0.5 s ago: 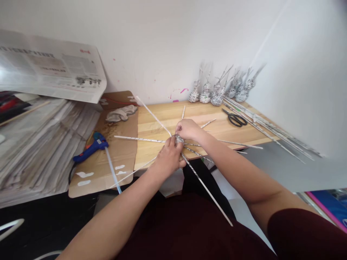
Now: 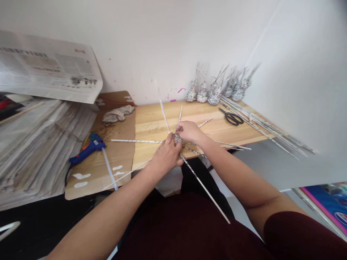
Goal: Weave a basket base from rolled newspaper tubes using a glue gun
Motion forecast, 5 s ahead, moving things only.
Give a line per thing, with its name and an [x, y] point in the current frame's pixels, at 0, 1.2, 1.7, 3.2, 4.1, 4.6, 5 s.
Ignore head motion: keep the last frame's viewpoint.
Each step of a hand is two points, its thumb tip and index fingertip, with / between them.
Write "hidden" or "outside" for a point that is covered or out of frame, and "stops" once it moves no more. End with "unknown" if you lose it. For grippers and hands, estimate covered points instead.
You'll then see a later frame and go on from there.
left hand: [181, 158]/[180, 146] [180, 158]/[180, 144] [179, 158]/[180, 144] [184, 157]/[180, 142] [184, 157]/[181, 141] [185, 160]/[182, 141] [185, 161]/[182, 138]
right hand: [178, 134]/[177, 133] [180, 131]/[181, 133] [183, 134]/[177, 134] [183, 138]/[179, 137] [185, 139]/[182, 140] [185, 139]/[183, 140] [189, 141]/[186, 140]

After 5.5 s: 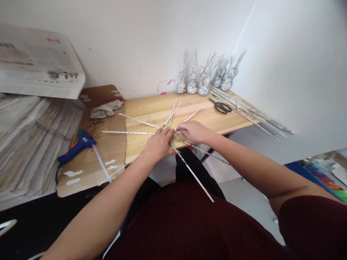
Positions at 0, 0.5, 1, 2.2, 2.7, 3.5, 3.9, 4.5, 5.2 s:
left hand: [177, 152]/[175, 130] [176, 151]/[175, 131] [175, 152]/[175, 132] [172, 137]/[175, 133] [172, 136]/[174, 135] [171, 137]/[174, 135] [169, 137]/[175, 135] [165, 140]/[174, 133] [164, 144]/[173, 133]
right hand: [182, 131]/[177, 131] [187, 137]/[188, 136] [186, 133]/[184, 134] [176, 130]/[178, 130] [177, 137]/[179, 136] [179, 140]/[178, 145] [178, 149]/[178, 154] [171, 169]/[164, 166] [145, 160]/[146, 163]

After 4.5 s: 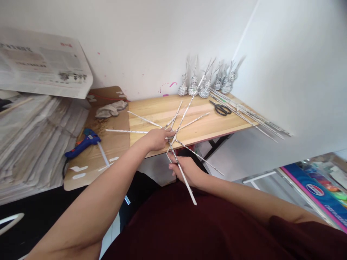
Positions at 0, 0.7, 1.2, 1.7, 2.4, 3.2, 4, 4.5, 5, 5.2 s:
right hand: [172, 167]/[166, 164] [148, 158]/[148, 160] [180, 142]/[183, 145] [177, 130]/[176, 134] [176, 136]/[171, 135] [176, 138]/[175, 138] [175, 140]/[173, 140] [174, 139]/[171, 139] [173, 129]/[168, 129] [172, 126]/[165, 125]

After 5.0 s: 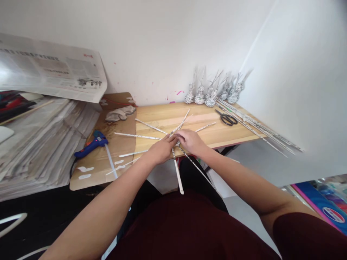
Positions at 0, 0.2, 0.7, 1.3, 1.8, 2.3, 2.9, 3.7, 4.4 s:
right hand: [179, 137]/[174, 135] [177, 133]/[171, 132] [174, 130]/[175, 132] [177, 130]/[175, 130] [182, 133]/[181, 133] [188, 133]/[188, 134] [208, 138]/[204, 131] [194, 128]/[195, 129] [190, 136]/[192, 136]

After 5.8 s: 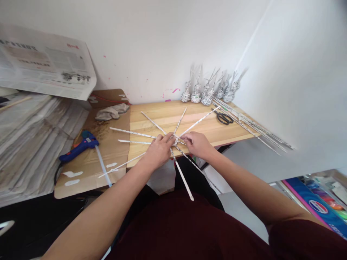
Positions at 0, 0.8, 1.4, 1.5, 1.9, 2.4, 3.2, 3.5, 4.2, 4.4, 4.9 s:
left hand: [166, 149]/[175, 139] [169, 149]/[180, 139] [171, 150]/[180, 141] [172, 151]/[181, 141] [175, 149]/[181, 140] [172, 148]/[179, 140] [172, 150]/[177, 142] [170, 149]/[177, 140] [167, 150]/[175, 129] [162, 151]/[168, 139] [153, 149]/[153, 149]
right hand: [186, 140]/[180, 139] [183, 143]/[177, 143] [187, 152]/[177, 150] [186, 155]/[178, 151] [177, 153]/[177, 151] [181, 152]/[172, 151] [177, 143]/[178, 141] [179, 145]/[178, 146] [172, 145]/[167, 148] [171, 146]/[168, 148] [170, 145]/[165, 143]

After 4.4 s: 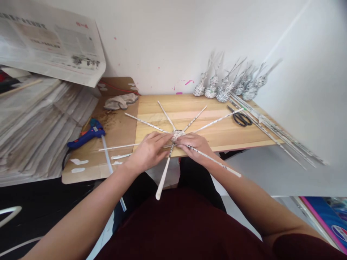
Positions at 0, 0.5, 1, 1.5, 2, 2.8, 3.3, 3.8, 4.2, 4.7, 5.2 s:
left hand: [168, 150]/[176, 137] [159, 146]/[159, 146] [158, 141]/[161, 141] [164, 133]/[165, 134] [161, 132]/[163, 130] [163, 131]/[165, 131] [168, 129]/[164, 126] [168, 129]/[168, 127] [173, 129]/[174, 128] stops
right hand: [179, 145]/[175, 147] [177, 144]/[172, 141] [178, 143]/[172, 142] [176, 144]/[170, 143] [178, 142]/[170, 140] [178, 143]/[169, 140] [178, 143]/[169, 140] [176, 143]/[169, 140] [176, 143]/[169, 142] [176, 143]/[170, 142] [176, 143]/[172, 144]

